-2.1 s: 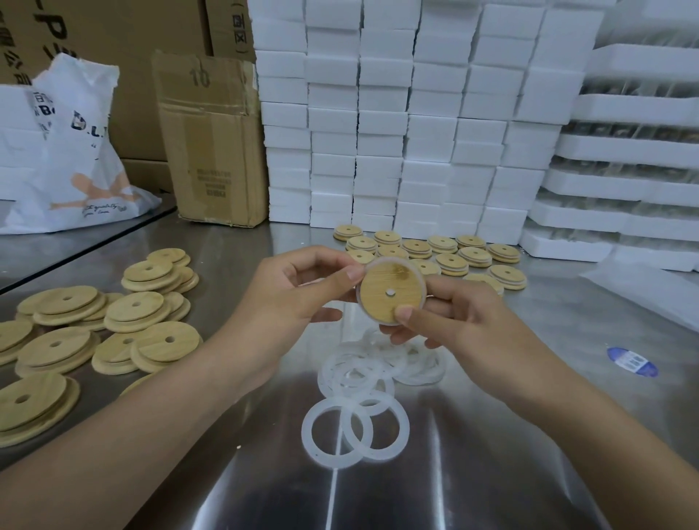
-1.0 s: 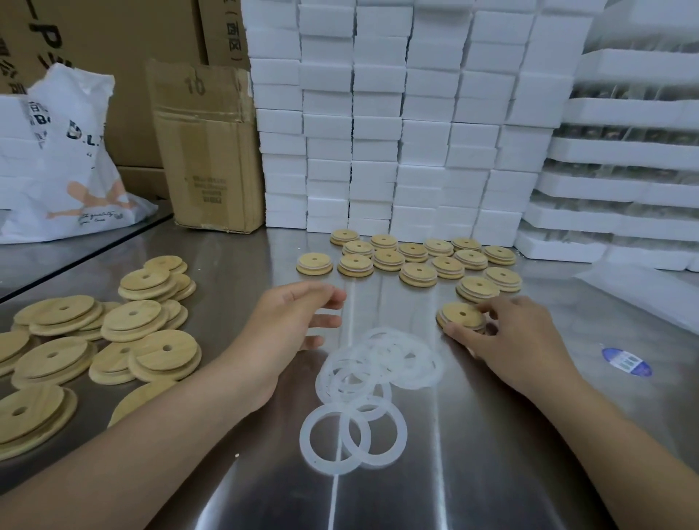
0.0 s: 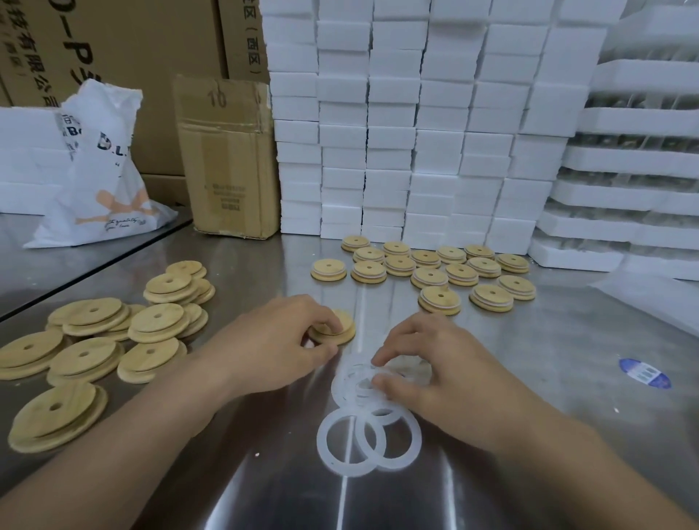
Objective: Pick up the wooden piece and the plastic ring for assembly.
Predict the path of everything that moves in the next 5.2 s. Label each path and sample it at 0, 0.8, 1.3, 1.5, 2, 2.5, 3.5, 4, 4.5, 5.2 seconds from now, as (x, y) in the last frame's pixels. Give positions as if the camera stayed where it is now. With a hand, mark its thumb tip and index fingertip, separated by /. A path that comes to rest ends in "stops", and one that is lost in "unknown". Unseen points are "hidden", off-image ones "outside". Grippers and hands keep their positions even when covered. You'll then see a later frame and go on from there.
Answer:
round wooden lid: (332, 327) (368, 299) (403, 326) (406, 332) (401, 337) (401, 335) (394, 319) (389, 306) (385, 305) (396, 294)
translucent plastic ring: hidden (393, 333) (402, 336) (406, 332) (402, 333) (405, 331) (399, 316) (392, 304) (387, 305) (399, 290)
left hand: (339, 342)/(343, 325) (370, 316)/(361, 282) (390, 312)/(402, 302) (394, 324)/(398, 303) (391, 328)/(396, 313) (391, 320)/(398, 299) (377, 307)/(384, 290) (369, 297)/(372, 278) (365, 298)/(371, 278) (385, 310)/(379, 314)
right hand: (375, 375)/(372, 362) (408, 316)/(414, 322) (417, 307)/(418, 311) (417, 308)/(419, 311) (421, 302)/(422, 310) (424, 310)/(423, 320) (429, 310)/(423, 326) (415, 314)/(416, 326) (395, 334)/(402, 342) (390, 313)/(407, 314)

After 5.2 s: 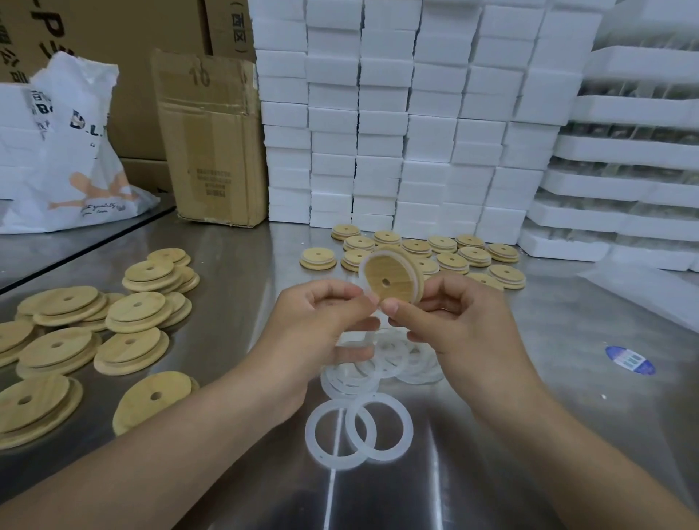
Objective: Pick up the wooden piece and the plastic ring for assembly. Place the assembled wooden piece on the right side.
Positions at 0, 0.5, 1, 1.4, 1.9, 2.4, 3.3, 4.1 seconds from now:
round wooden lid: (389, 280) (397, 267) (389, 274) (398, 271) (394, 287) (404, 301) (457, 290) (459, 286)
translucent plastic ring: (391, 278) (399, 266) (390, 273) (398, 271) (394, 287) (404, 302) (457, 292) (459, 288)
left hand: (376, 298)/(370, 302) (380, 292)/(378, 305) (368, 284)/(367, 289) (375, 285)/(363, 271) (367, 269)/(380, 274) (374, 289)/(380, 292) (355, 292)/(369, 298) (268, 289)/(271, 277)
right hand: (382, 300)/(399, 302) (407, 279)/(410, 285) (392, 294)/(398, 293) (408, 293)/(397, 280) (394, 304)/(398, 267) (386, 327)/(404, 271) (448, 321)/(455, 293) (420, 327)/(418, 315)

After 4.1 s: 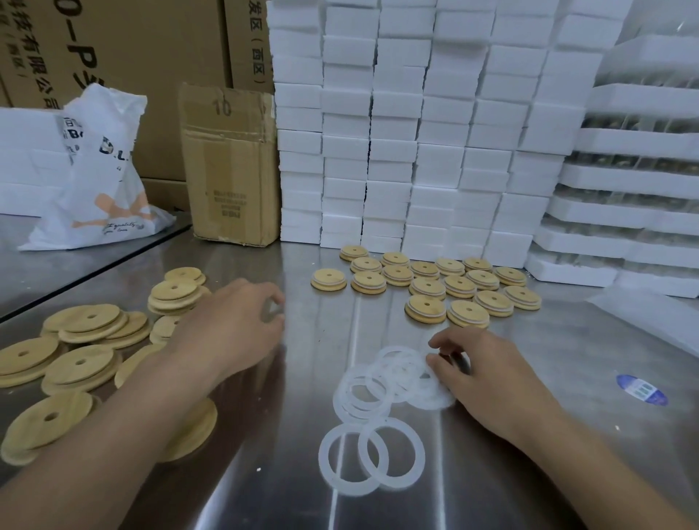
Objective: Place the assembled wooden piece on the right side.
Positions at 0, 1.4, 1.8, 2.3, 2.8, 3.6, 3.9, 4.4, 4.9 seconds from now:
round wooden lid: hidden (340, 317) (365, 318) (392, 333) (405, 356) (409, 349) (403, 337) (392, 324) (382, 310)
translucent plastic ring: hidden (406, 355) (407, 345) (404, 351) (404, 349) (404, 343) (398, 328) (390, 314) (377, 304)
left hand: (282, 310)/(285, 298) (356, 339)/(350, 285) (371, 339)/(363, 300) (395, 333)/(397, 298) (395, 344)/(409, 315) (381, 333)/(403, 313) (381, 322)/(394, 301) (379, 306)/(384, 285) (366, 295)/(367, 272)
right hand: (430, 351)/(428, 338) (413, 341)/(412, 345) (426, 324)/(426, 327) (417, 321)/(417, 325) (416, 322)/(413, 325) (427, 319)/(424, 329) (425, 316)/(428, 337) (415, 318)/(418, 334) (388, 325)/(387, 340)

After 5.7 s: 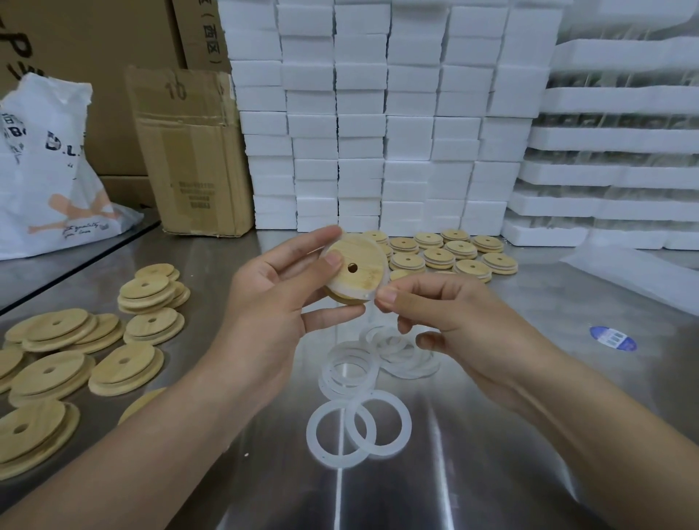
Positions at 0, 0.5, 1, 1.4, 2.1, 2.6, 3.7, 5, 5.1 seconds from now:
round wooden lid: (353, 269) (370, 275) (390, 290) (387, 299) (390, 291) (374, 299) (377, 296) (386, 282) (387, 280)
translucent plastic ring: (356, 269) (370, 274) (392, 288) (390, 294) (393, 286) (375, 290) (379, 291) (386, 279) (387, 277)
left hand: (336, 261)/(340, 237) (356, 279)/(346, 241) (363, 283)/(363, 273) (356, 281)/(361, 283) (367, 278)/(362, 270) (373, 291)/(365, 270) (358, 286)/(363, 260) (365, 290)/(353, 291) (366, 286)/(353, 284)
right hand: (383, 292)/(374, 303) (382, 290)/(385, 287) (359, 306)/(359, 295) (367, 297)/(356, 289) (367, 299)/(366, 286) (394, 288)/(394, 284) (409, 292)/(410, 302) (405, 281)/(401, 263) (407, 279)/(401, 262)

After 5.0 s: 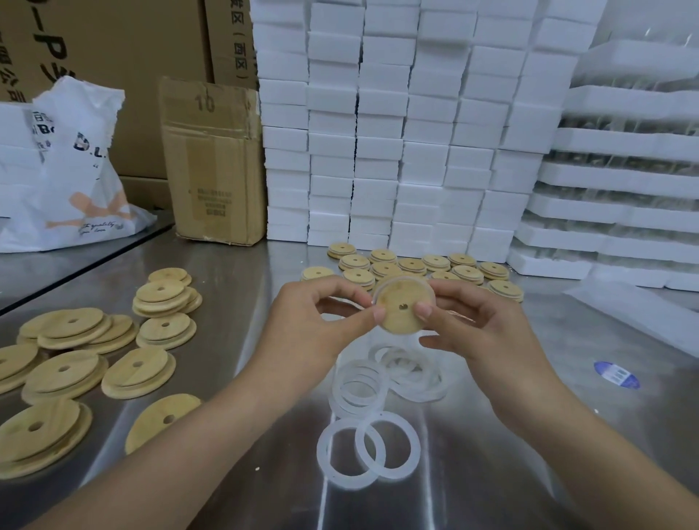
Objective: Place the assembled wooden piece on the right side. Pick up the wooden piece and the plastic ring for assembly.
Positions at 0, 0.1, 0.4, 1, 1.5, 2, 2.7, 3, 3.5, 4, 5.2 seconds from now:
round wooden lid: (403, 305) (404, 303) (404, 300) (400, 307) (401, 306) (398, 292) (398, 298) (394, 295) (401, 307) (404, 320) (456, 338)
translucent plastic ring: (403, 303) (404, 301) (404, 298) (400, 305) (401, 305) (398, 289) (397, 296) (394, 296) (401, 304) (404, 318) (456, 340)
left hand: (381, 311)/(370, 311) (383, 308)/(371, 305) (381, 304)/(371, 300) (365, 299)/(365, 308) (309, 281)/(317, 298) (381, 305)/(379, 265) (391, 313)/(390, 273) (388, 311)/(386, 283) (389, 314)/(395, 285) (384, 309)/(390, 295) (366, 322)/(380, 327)
right hand: (422, 305)/(417, 288) (424, 304)/(418, 287) (423, 301)/(417, 285) (421, 306)/(414, 288) (424, 305)/(414, 293) (408, 311)/(418, 297) (420, 301)/(426, 276) (419, 305)/(422, 300) (426, 302)/(430, 306) (412, 322)/(415, 285) (451, 350)/(473, 334)

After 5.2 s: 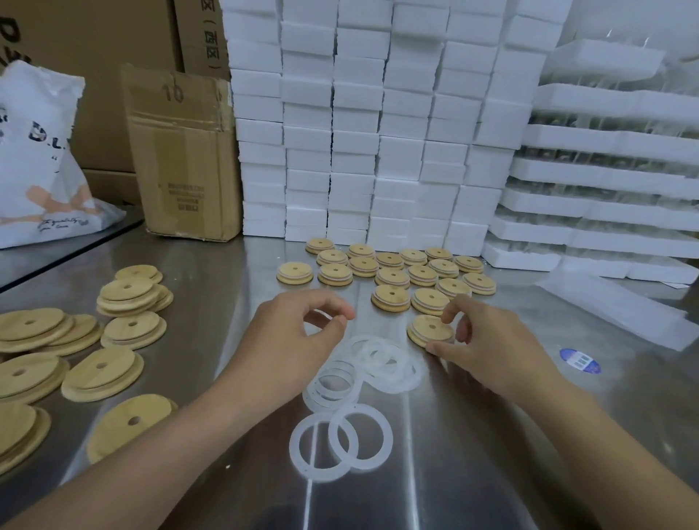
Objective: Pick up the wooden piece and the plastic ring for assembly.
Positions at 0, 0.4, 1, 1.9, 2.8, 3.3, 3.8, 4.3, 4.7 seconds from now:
round wooden lid: (430, 330) (398, 305) (398, 305) (398, 305) (398, 305) (398, 305) hidden hidden hidden
translucent plastic ring: (430, 332) (398, 307) (398, 307) (398, 307) (398, 307) (398, 307) hidden hidden hidden
round wooden lid: (15, 435) (15, 435) (15, 435) hidden (346, 283) (356, 286) (381, 314) stops
translucent plastic ring: hidden hidden hidden hidden (368, 351) (372, 352) (384, 319) stops
round wooden lid: (132, 426) (132, 426) (132, 426) (288, 321) (239, 324) stops
round wooden lid: (103, 373) (103, 373) (188, 328) (263, 289) (269, 294) stops
round wooden lid: (134, 330) (134, 330) (134, 330) (204, 278) (218, 282) stops
left hand: (340, 316)/(354, 320) (348, 327)/(358, 329) (206, 327)/(223, 297) (284, 302)/(279, 288) (371, 289)/(346, 259) (354, 279)/(364, 273) (379, 294)/(395, 289) (384, 324)/(395, 291) (377, 309)/(385, 282)
right hand: (426, 342)/(446, 326) (422, 344)/(419, 332) (357, 359)/(350, 338) (361, 349)/(357, 338) (377, 341)/(370, 334) (377, 334)/(377, 338) (400, 302)/(399, 300) stops

